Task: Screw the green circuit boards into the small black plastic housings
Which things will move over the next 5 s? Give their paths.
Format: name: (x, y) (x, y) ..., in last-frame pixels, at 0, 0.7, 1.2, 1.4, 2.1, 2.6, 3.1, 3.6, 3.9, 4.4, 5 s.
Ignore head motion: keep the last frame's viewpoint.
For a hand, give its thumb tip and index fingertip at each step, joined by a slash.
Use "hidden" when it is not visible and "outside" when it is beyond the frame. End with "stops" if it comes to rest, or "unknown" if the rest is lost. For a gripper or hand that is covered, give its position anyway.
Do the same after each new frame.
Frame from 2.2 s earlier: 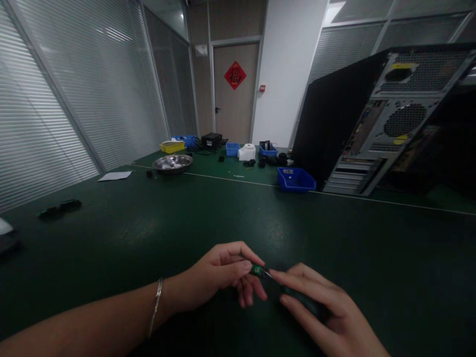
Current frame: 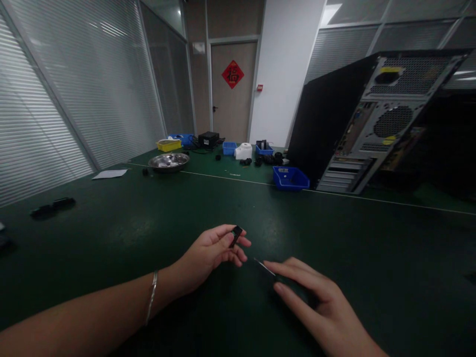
green-handled screwdriver: (286, 284) (286, 283) (285, 287) (284, 284) (284, 288) (321, 260) (308, 276) (303, 276) (331, 289) (290, 276) (285, 288)
small black plastic housing: (236, 236) (245, 256) (248, 261) (245, 260) (247, 263) (242, 250) (243, 252) (243, 250) (243, 252) (244, 253) (250, 261)
small green circuit board: hidden hidden (248, 263) (244, 263) (247, 263) (241, 249) (242, 251) (242, 250) (242, 251) (243, 252) (247, 260)
left hand: (239, 234)/(246, 236) (247, 255)/(259, 260) (252, 270)/(262, 257) (251, 269)/(257, 259) (252, 268)/(261, 264) (248, 250)/(255, 248) (249, 253)/(255, 250) (248, 253)/(242, 247) (248, 252)/(241, 247) (249, 254)/(241, 248) (254, 265)/(261, 258)
right hand: (275, 284)/(260, 262) (275, 285)/(259, 265) (275, 288)/(257, 266) (275, 288)/(257, 265) (274, 289)/(257, 271) (319, 261)/(313, 252) (299, 269)/(298, 279) (293, 272)/(283, 279) (306, 271)/(307, 300) (281, 276)/(278, 273) (277, 290)/(256, 264)

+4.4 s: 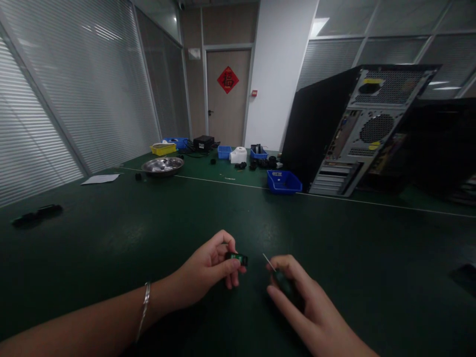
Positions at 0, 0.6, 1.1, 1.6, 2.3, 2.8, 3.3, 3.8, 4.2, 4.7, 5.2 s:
green-handled screwdriver: (282, 282) (278, 293) (278, 295) (278, 298) (282, 289) (279, 296) (280, 291) (280, 292) (280, 292) (281, 291) (285, 283)
small black plastic housing: (237, 259) (243, 267) (242, 272) (244, 277) (242, 266) (242, 273) (240, 262) (244, 269) (245, 271) (247, 272) (239, 270)
small green circuit board: (237, 258) (241, 266) (239, 269) (242, 273) (243, 273) (243, 274) (237, 261) (242, 267) (242, 269) (245, 270) (240, 264)
left hand: (242, 260)/(235, 254) (247, 271)/(254, 264) (249, 278)/(258, 274) (248, 282)/(259, 277) (245, 276)/(242, 264) (246, 276)/(245, 266) (244, 269)/(254, 253) (246, 278)/(252, 264) (246, 280)/(252, 265) (246, 279)/(253, 265) (242, 265)/(251, 267)
right hand: (274, 281)/(271, 279) (270, 295)/(249, 270) (270, 297)/(248, 272) (270, 299)/(249, 279) (272, 291)/(256, 270) (268, 298)/(249, 278) (270, 294)/(252, 272) (270, 292)/(251, 273) (269, 293)/(252, 273) (270, 293)/(252, 274) (274, 283)/(260, 264)

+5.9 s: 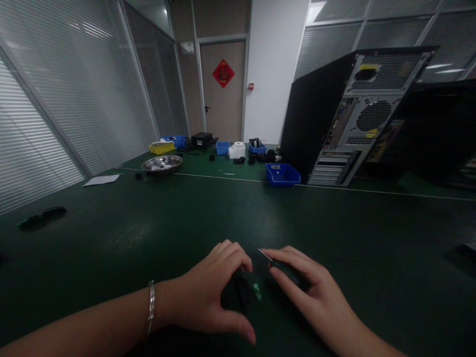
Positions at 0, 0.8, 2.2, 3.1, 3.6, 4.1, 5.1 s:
green-handled screwdriver: (283, 269) (280, 282) (285, 292) (281, 299) (287, 293) (289, 289) (286, 288)
small black plastic housing: (242, 291) (248, 271) (253, 287) (252, 292) (244, 253) (203, 208) (204, 211)
small green circuit board: (257, 292) (262, 277) (261, 287) (251, 265) (247, 255) hidden hidden
left hand: (256, 348)/(254, 280) (247, 289)/(256, 259) (261, 325)/(262, 277) (261, 298)/(257, 276) (246, 259)/(250, 243) (201, 207)/(205, 197) (203, 211)/(207, 201)
right hand: (272, 270)/(259, 258) (266, 300)/(256, 284) (261, 296)/(259, 283) (256, 304)/(250, 292) (264, 298)/(256, 279) (265, 287)/(259, 285) (265, 287)/(258, 288)

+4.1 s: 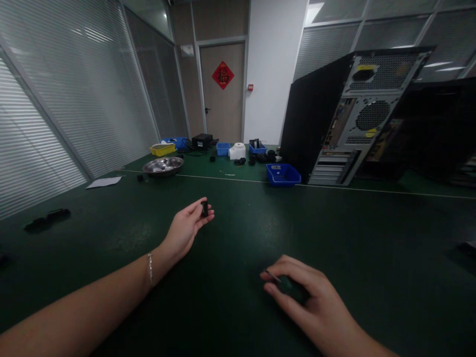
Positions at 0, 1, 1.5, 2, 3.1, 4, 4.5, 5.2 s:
green-handled screwdriver: (289, 288) (287, 287) (284, 280) (276, 279) (276, 276) (278, 277) (279, 277) (277, 281)
small black plastic housing: (205, 208) (205, 212) (232, 239) (245, 254) (244, 253) (245, 259) stops
left hand: (202, 208)/(206, 198) (204, 211)/(209, 201) (234, 234)/(241, 230) (244, 256)/(255, 247) (241, 252)/(252, 250) (246, 264)/(257, 258) (247, 264)/(258, 257) (247, 269)/(257, 258)
right hand: (266, 286)/(260, 284) (266, 285)/(260, 287) (266, 282)/(258, 268) (266, 284)/(249, 262) (270, 278)/(252, 260) (269, 278)/(251, 261) stops

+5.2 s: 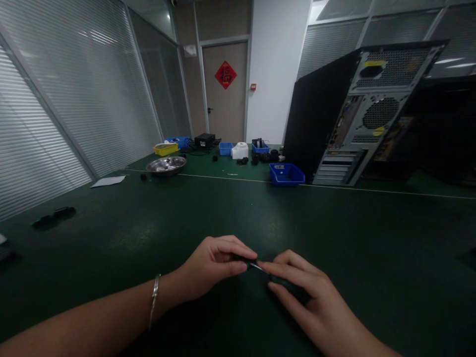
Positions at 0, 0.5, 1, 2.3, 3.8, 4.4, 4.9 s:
green-handled screwdriver: (281, 283) (282, 283) (282, 284) (283, 278) (286, 274) stops
small black plastic housing: (248, 263) (249, 263) (247, 259) (245, 258) (243, 253) (249, 292) (248, 289)
small green circuit board: (247, 263) (247, 265) (247, 263) (248, 258) (243, 251) (254, 291) (266, 298)
left hand: (250, 270)/(260, 259) (249, 270)/(256, 257) (248, 265)/(251, 254) (248, 265)/(260, 253) (248, 255)/(247, 250) (257, 305)/(268, 291) (261, 341)/(265, 283)
right hand: (272, 283)/(252, 264) (272, 285)/(252, 266) (271, 285)/(252, 267) (272, 278)/(254, 259) (274, 275)/(258, 257) (275, 271)/(261, 254) (275, 271)/(260, 257)

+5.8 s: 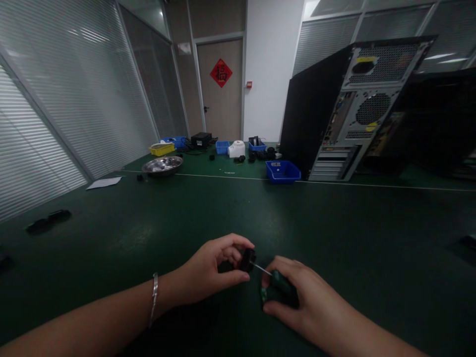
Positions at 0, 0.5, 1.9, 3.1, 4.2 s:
green-handled screwdriver: (280, 282) (291, 274) (284, 283) (280, 290) (287, 276)
small black plastic housing: (247, 261) (255, 278) (256, 271) (252, 271) (195, 198)
small green circuit board: (264, 295) (263, 280) (257, 275) (252, 276) (195, 198)
left hand: (249, 282)/(254, 250) (261, 307)/(262, 267) (262, 290)/(271, 266) (260, 290)/(262, 264) (198, 200)/(196, 194)
right hand: (269, 308)/(263, 291) (264, 288)/(263, 278) (267, 288)/(256, 269) (269, 292)/(251, 280) (271, 276)/(261, 275)

